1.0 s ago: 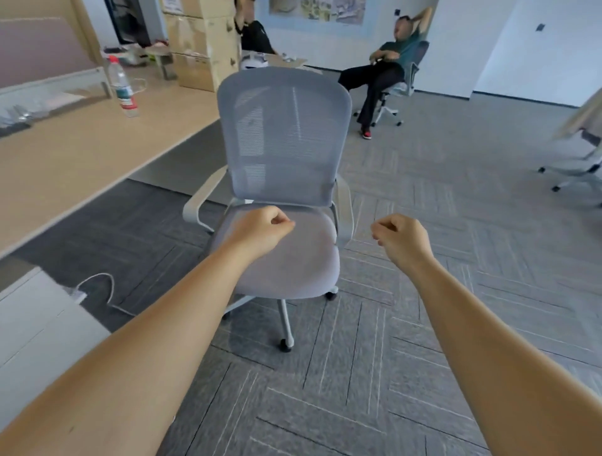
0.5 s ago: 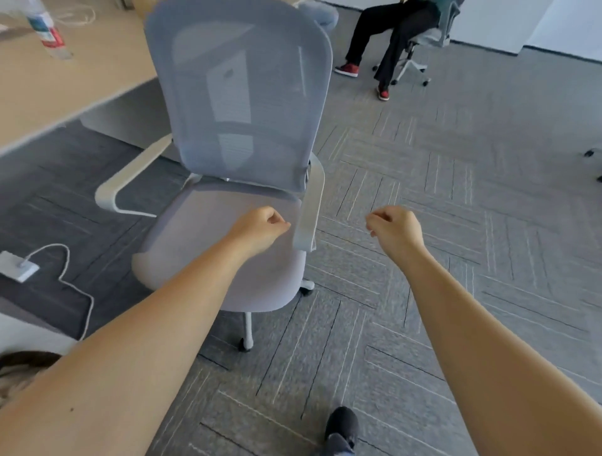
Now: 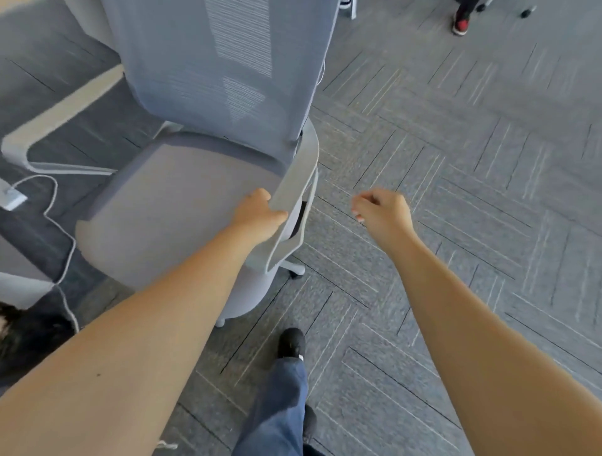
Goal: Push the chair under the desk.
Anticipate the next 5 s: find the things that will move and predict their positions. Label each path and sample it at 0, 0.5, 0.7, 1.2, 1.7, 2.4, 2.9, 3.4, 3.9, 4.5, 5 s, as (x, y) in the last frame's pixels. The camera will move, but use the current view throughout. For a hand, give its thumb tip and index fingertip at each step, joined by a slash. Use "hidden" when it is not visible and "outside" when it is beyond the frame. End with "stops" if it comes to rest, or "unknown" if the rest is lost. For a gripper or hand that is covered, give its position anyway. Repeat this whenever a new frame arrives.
gray mesh office chair: (214, 150) (214, 150) (216, 157) (230, 165) (245, 183) (240, 160) (233, 171) (207, 155) (142, 128) (82, 96) (52, 73)
left hand: (283, 211)/(280, 205) (305, 188)/(284, 177) (299, 195)/(277, 180) (282, 209)/(258, 205) (287, 22)/(297, 70) outside outside outside outside outside outside
right hand: (356, 199)/(348, 206) (354, 154)/(351, 163) (350, 153)/(350, 156) (367, 143)/(365, 147) (408, 21)/(391, 26) outside outside outside outside outside outside

